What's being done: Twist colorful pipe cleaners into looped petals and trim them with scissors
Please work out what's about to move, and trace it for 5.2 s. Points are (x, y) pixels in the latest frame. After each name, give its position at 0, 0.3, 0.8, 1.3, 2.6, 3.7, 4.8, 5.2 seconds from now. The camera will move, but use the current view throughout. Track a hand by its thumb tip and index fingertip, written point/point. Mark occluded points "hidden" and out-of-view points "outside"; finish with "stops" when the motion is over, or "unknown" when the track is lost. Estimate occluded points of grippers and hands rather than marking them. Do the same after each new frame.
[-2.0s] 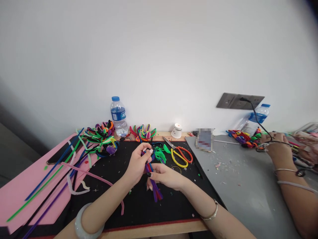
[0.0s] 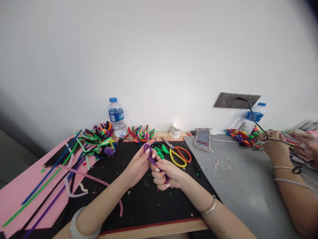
bundle of red, blue and purple pipe cleaners: (153, 161) (152, 160) (152, 161) (151, 159) (148, 160) (146, 157) (147, 159) (150, 153)
left hand: (150, 150)/(154, 140) (142, 145)/(152, 145) (143, 147)/(146, 144) (144, 147)/(144, 143) (147, 150)/(145, 149) (146, 147)/(146, 150) (143, 146)/(143, 149) (144, 147)/(145, 141)
right hand: (155, 162)/(158, 170) (154, 162)/(156, 170) (155, 163)/(155, 171) (155, 163)/(160, 170) (154, 162)/(157, 172) (153, 165)/(155, 172) (152, 166)/(152, 173) (156, 159)/(157, 168)

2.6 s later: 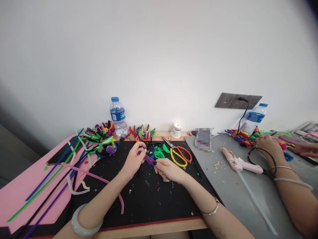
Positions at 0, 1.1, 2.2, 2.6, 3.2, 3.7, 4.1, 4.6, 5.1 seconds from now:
bundle of red, blue and purple pipe cleaners: (149, 159) (148, 156) (148, 158) (151, 152) (148, 154) (149, 155) (149, 154) (152, 149) (149, 154)
left hand: (148, 149)/(146, 148) (147, 146)/(147, 149) (144, 145)/(144, 149) (145, 146)/(147, 141) (140, 148)/(144, 144) (140, 148)/(143, 150) (140, 146)/(144, 148) (147, 146)/(153, 143) (150, 147)/(152, 147)

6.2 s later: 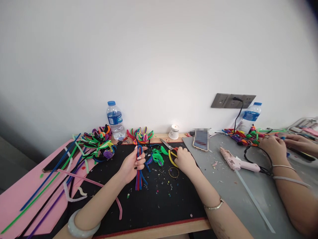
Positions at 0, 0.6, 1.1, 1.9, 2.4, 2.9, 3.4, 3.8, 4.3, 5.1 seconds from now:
bundle of red, blue and purple pipe cleaners: (139, 170) (140, 170) (137, 162) (140, 163) (139, 164) (139, 164) (138, 164) (140, 168) (144, 177) (144, 175)
scissors with yellow and orange handles: (173, 152) (177, 146) (168, 164) (168, 163) (165, 164) (164, 159) (173, 150) stops
left hand: (139, 146)/(147, 149) (145, 150)/(150, 147) (139, 145)/(140, 152) (143, 148)/(144, 159) (145, 151)/(142, 161) (145, 150)/(143, 161) (142, 147)/(148, 145) (149, 154)/(153, 148) (157, 165)/(161, 172) (155, 161)/(159, 167)
right hand: (180, 158)/(180, 154) (171, 145)/(174, 153) (169, 160)/(169, 172) (171, 157)/(169, 174) (168, 161)/(165, 174) (166, 157)/(168, 171) (168, 148)/(174, 155) (173, 150)/(173, 150) (157, 161)/(155, 162) (158, 159)/(154, 160)

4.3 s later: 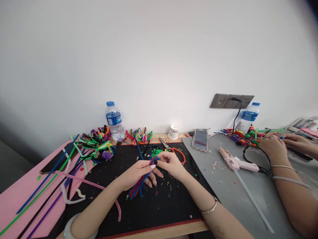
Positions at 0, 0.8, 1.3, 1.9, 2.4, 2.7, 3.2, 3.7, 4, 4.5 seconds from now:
bundle of red, blue and purple pipe cleaners: (143, 178) (142, 176) (143, 168) (143, 162) (135, 162) (130, 161) (122, 161) stops
purple pipe cleaner: hidden hidden hidden hidden (165, 159) (164, 169) (156, 177) (147, 157) (145, 153) (144, 153)
blue pipe cleaner: hidden hidden (150, 166) (151, 163) (164, 161) (163, 169) (154, 182) (168, 175) (170, 175) (170, 173)
left hand: (156, 166)/(160, 172) (154, 162)/(158, 168) (153, 159)/(155, 163) (151, 158)/(152, 162) unknown
right hand: (156, 162)/(154, 162) (157, 160)/(153, 160) (158, 158)/(161, 162) (158, 157)/(161, 160) (173, 145)/(175, 149) (169, 147)/(171, 152) (160, 154)/(160, 159) (163, 150)/(163, 156) (156, 158)/(157, 164) (155, 161)/(155, 167)

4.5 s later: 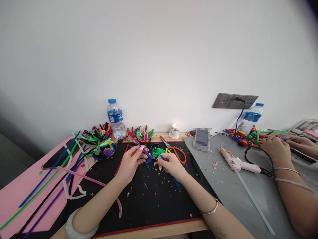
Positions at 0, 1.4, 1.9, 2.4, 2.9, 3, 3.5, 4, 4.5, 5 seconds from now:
purple pipe cleaner: (146, 151) (157, 168) (156, 163) stops
blue pipe cleaner: (171, 172) (171, 171) (173, 169) (173, 168) (173, 168) (173, 168) (171, 168) (171, 169) (168, 159) (167, 159)
left hand: (143, 148)/(145, 147) (158, 170)/(158, 175) (156, 161)/(155, 168) (157, 164)/(153, 172) (157, 165)/(153, 172) (157, 166)/(155, 172) (155, 165)/(152, 172) (156, 165)/(152, 173) (155, 163)/(154, 169) (156, 162)/(153, 167)
right hand: (156, 159)/(156, 165) (158, 157)/(160, 158) (161, 153)/(162, 157) (162, 154)/(161, 158) (162, 152)/(162, 158) (161, 153)/(161, 159) (159, 158)/(160, 161) stops

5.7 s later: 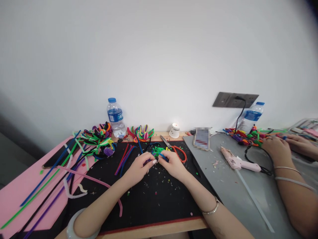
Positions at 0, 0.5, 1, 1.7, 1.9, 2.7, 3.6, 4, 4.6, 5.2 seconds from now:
purple pipe cleaner: (152, 160) (153, 161) (149, 154) (146, 158) (150, 157) (150, 154) (155, 157) (155, 157) (155, 158) (148, 154)
blue pipe cleaner: (166, 159) (164, 158) (166, 155) (162, 159) (161, 159) (167, 151) (170, 163) (170, 163) (170, 164) (169, 168)
left hand: (155, 161)/(154, 165) (156, 163)/(153, 169) (150, 153)/(154, 153) (145, 148)/(148, 151) (148, 150)/(149, 153) (151, 157)/(153, 151) (152, 159)/(155, 158) (153, 159)/(156, 161) (155, 162)/(158, 162) (150, 156)/(155, 152)
right hand: (159, 158)/(163, 163) (157, 159)/(161, 165) (160, 153)/(160, 160) (155, 163)/(155, 160) (155, 163)/(154, 156) (164, 152)/(160, 150) (160, 157)/(158, 153) (161, 157)/(159, 154) (160, 155)/(158, 156) (159, 156)/(153, 155)

